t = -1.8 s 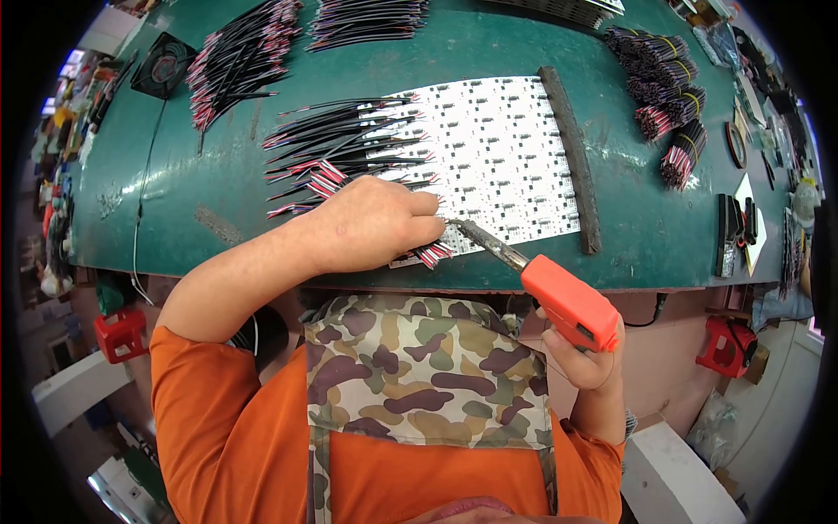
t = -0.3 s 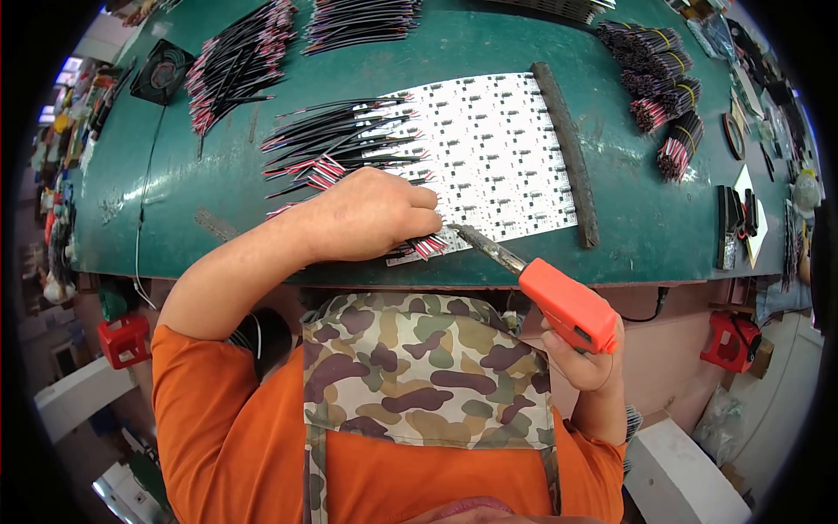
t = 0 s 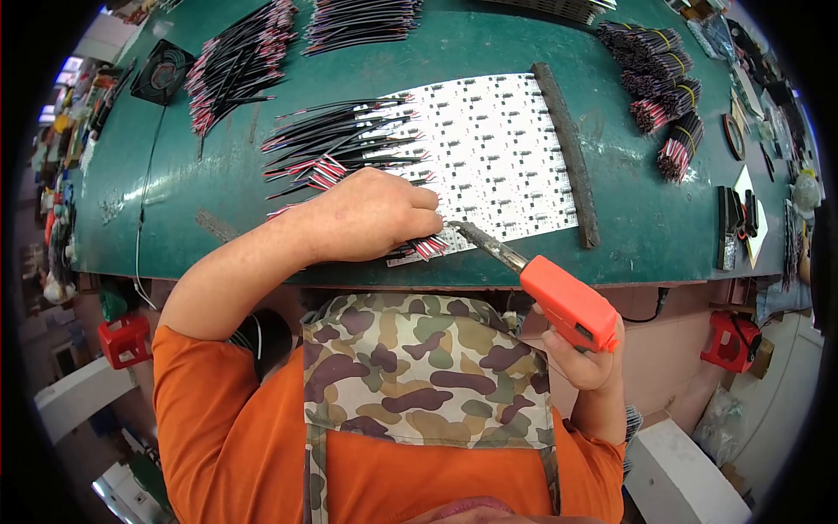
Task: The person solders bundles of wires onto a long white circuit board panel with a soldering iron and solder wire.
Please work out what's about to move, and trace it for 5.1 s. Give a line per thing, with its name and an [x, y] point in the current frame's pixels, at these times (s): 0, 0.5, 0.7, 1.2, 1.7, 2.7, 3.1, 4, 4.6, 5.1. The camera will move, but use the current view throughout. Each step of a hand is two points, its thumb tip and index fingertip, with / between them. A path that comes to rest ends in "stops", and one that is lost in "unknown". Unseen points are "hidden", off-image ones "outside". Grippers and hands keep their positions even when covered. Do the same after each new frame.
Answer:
orange soldering gun: [560, 297] [560, 297] [561, 297] [580, 292] [584, 291] [574, 307] [565, 305] [568, 310] [559, 311] [569, 312]
bundle of black wires with red and white ends: [375, 210] [376, 210] [377, 210] [376, 202] [348, 137] [383, 240] stops
left hand: [411, 232]/[420, 227] [414, 231]/[420, 226] [413, 232]/[419, 227] [407, 225]/[430, 215] [417, 159]/[404, 138] [420, 261]/[433, 247] [420, 263]/[422, 252] stops
right hand: [550, 339]/[559, 282] [549, 339]/[554, 294] [552, 337]/[553, 299] [562, 333]/[566, 300] [567, 334]/[572, 297] [559, 346]/[567, 302] [553, 341]/[554, 308] [556, 347]/[561, 295] [551, 341]/[555, 312] [558, 343]/[566, 291]

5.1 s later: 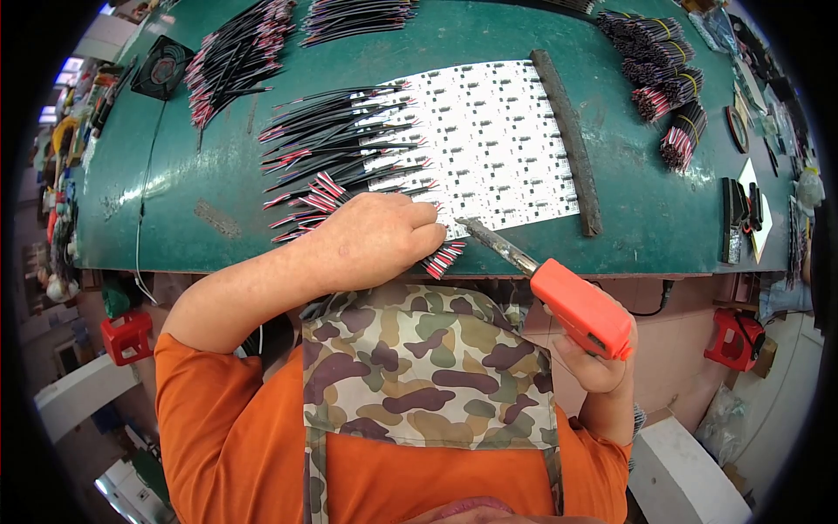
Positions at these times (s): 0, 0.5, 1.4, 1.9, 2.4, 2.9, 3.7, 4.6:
orange soldering gun: [572, 303] [567, 303] [568, 308] [567, 308] [564, 310] [574, 309] [561, 306] [592, 267]
bundle of black wires with red and white ends: [382, 225] [382, 222] [384, 220] [382, 220] [383, 220] [383, 221] [382, 222] [157, 133]
right hand: [561, 336]/[569, 281] [559, 340]/[560, 290] [557, 339]/[562, 291] [560, 339]/[566, 288] [558, 340]/[555, 295] [560, 344]/[559, 303] [555, 339]/[555, 294] [570, 313]/[587, 262]

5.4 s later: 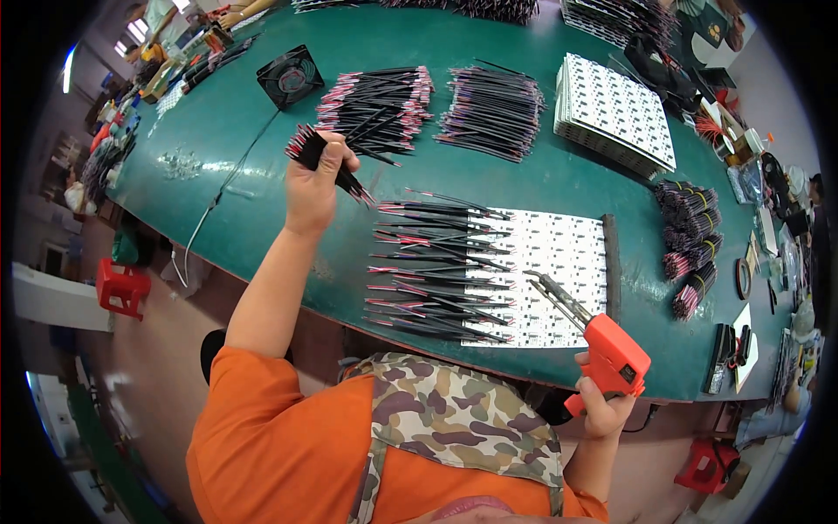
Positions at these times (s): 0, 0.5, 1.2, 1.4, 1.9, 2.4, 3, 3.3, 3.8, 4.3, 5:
orange soldering gun: [610, 350] [631, 328] [651, 307] [659, 290] [657, 286] [665, 299] [670, 289] [672, 285] [669, 281] [663, 281] [660, 280]
bundle of black wires with red and white ends: [327, 164] [375, 96] hidden hidden hidden hidden hidden hidden hidden hidden hidden
bundle of black wires with blue and red ends: hidden hidden hidden hidden [497, 82] [512, 88] [511, 46] [464, 66] [455, 133] [453, 142] [473, 159]
left hand: [340, 147]/[348, 147] [379, 102]/[372, 76] [450, 102]/[455, 70] [485, 74]/[493, 51] [504, 86]/[507, 81] [510, 91]/[518, 90] [517, 56]/[512, 46] [498, 61]/[484, 57] [484, 110]/[478, 109] [479, 137]/[477, 135] [493, 172]/[494, 154]
right hand: [583, 380]/[602, 342] [603, 360]/[621, 327] [624, 338]/[640, 303] [635, 320]/[645, 285] [638, 314]/[644, 283] [629, 332]/[647, 295] [645, 301]/[644, 300] [637, 315]/[649, 301] [655, 295]/[661, 273] [644, 301]/[654, 277] [640, 306]/[648, 272]

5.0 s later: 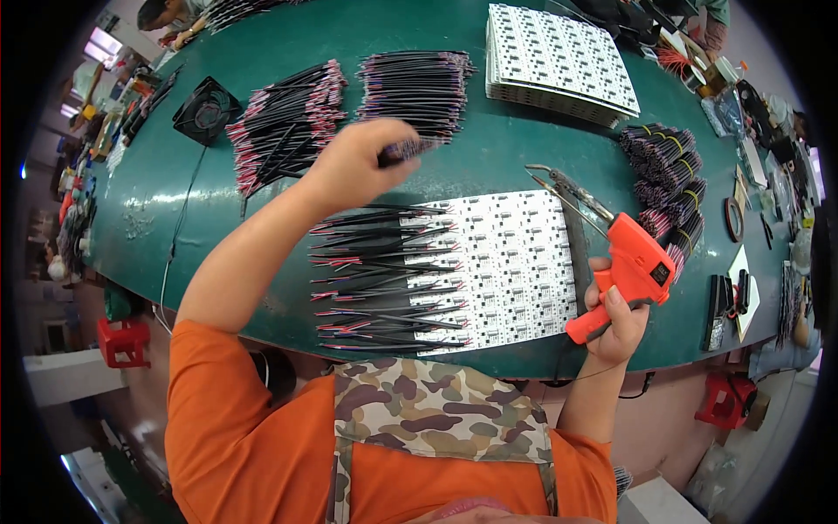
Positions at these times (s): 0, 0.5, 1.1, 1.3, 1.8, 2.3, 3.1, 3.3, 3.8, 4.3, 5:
orange soldering gun: [636, 255] [588, 256] [557, 262] [554, 263] [548, 266] [559, 269] [545, 276] [551, 274] [571, 271] [580, 281] [573, 286]
bundle of black wires with blue and red ends: [390, 157] [399, 203] [410, 198] [410, 197] [411, 196] [412, 194] [412, 196] [414, 195] [410, 172] [406, 204] [407, 215]
left hand: [416, 166]/[414, 145] [421, 218]/[445, 203] [427, 223]/[438, 210] [426, 223]/[438, 211] [427, 222]/[437, 211] [426, 221]/[435, 210] [423, 222]/[444, 212] [424, 222]/[444, 212] [434, 197]/[445, 175] [429, 216]/[440, 196] [426, 232]/[444, 219]
right hand: [613, 290]/[622, 246] [565, 300]/[568, 260] [543, 301]/[546, 265] [543, 301]/[544, 267] [538, 303]/[538, 275] [546, 305]/[550, 273] [534, 312]/[540, 269] [541, 311]/[544, 277] [555, 310]/[562, 270] [561, 322]/[568, 282] [558, 326]/[562, 287]

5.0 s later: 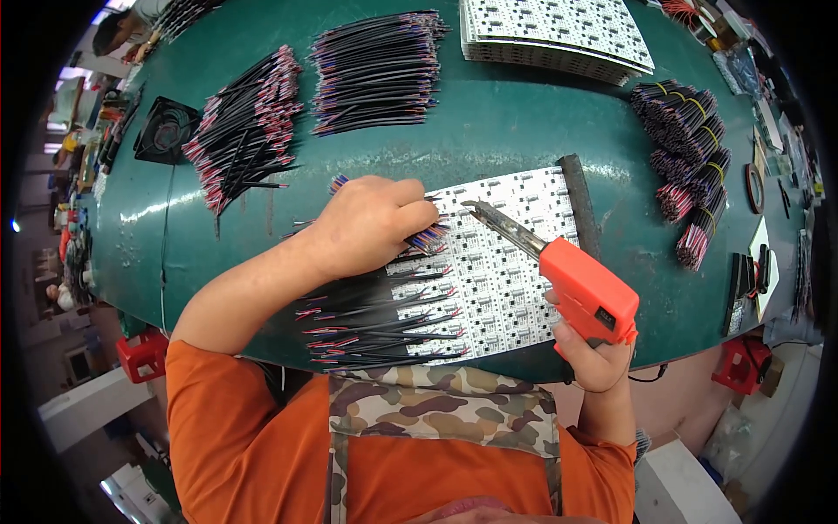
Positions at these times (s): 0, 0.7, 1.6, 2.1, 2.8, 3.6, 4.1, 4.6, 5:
orange soldering gun: [581, 283] [560, 280] [566, 289] [558, 285] [547, 296] [545, 286] [544, 287] [568, 289] [583, 291]
bundle of black wires with blue and red ends: [384, 214] [385, 214] [387, 211] [387, 209] [390, 212] [387, 212] [387, 212] [384, 205] [330, 145]
left hand: [408, 229]/[426, 213] [418, 233]/[429, 222] [413, 231]/[428, 221] [408, 235]/[436, 220] [417, 238]/[426, 227] [410, 234]/[434, 216] [411, 234]/[430, 218] [402, 220]/[425, 206] [365, 132]/[364, 125]
right hand: [564, 330]/[568, 285] [552, 323]/[551, 287] [550, 334]/[557, 286] [548, 326]/[549, 291] [540, 333]/[549, 284] [533, 328]/[549, 274] [534, 330]/[550, 278] [555, 330]/[562, 290] [563, 335]/[574, 292]

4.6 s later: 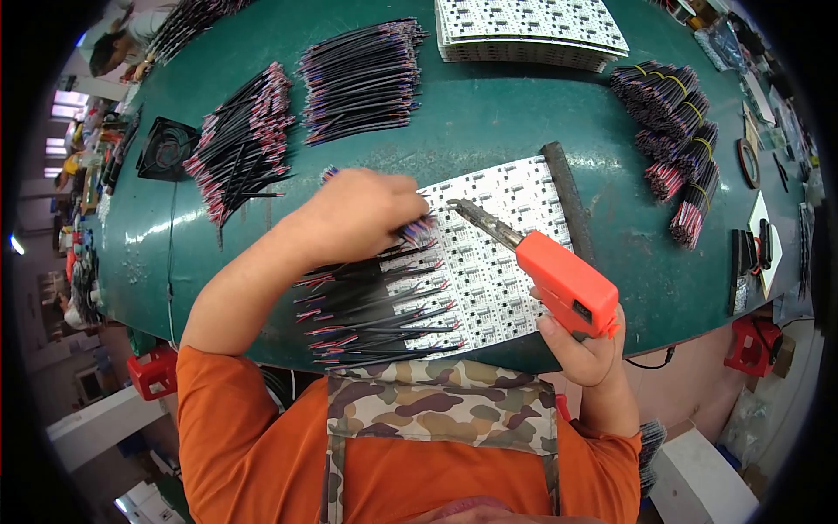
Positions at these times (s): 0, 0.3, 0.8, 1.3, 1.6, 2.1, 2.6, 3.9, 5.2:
orange soldering gun: [560, 276] [575, 277] [592, 280] [578, 299] [560, 298] [547, 296] [541, 302] [549, 306] [555, 316]
bundle of black wires with blue and red ends: [376, 207] [320, 153] [325, 144] [381, 237] [384, 234] [385, 234] [386, 234] [390, 234] [386, 253]
left hand: [393, 221]/[415, 206] [351, 139]/[351, 132] [368, 150]/[345, 143] [410, 253]/[431, 239] [412, 254]/[432, 236] [416, 252]/[419, 242] [415, 251]/[415, 243] [418, 253]/[414, 247] [419, 268]/[423, 260]
right hand: [551, 318]/[554, 277] [558, 323]/[566, 279] [572, 327]/[580, 280] [560, 340]/[566, 298] [551, 335]/[552, 301] [537, 338]/[544, 290] [535, 337]/[544, 288] [536, 347]/[545, 299] [542, 354]/[547, 313]

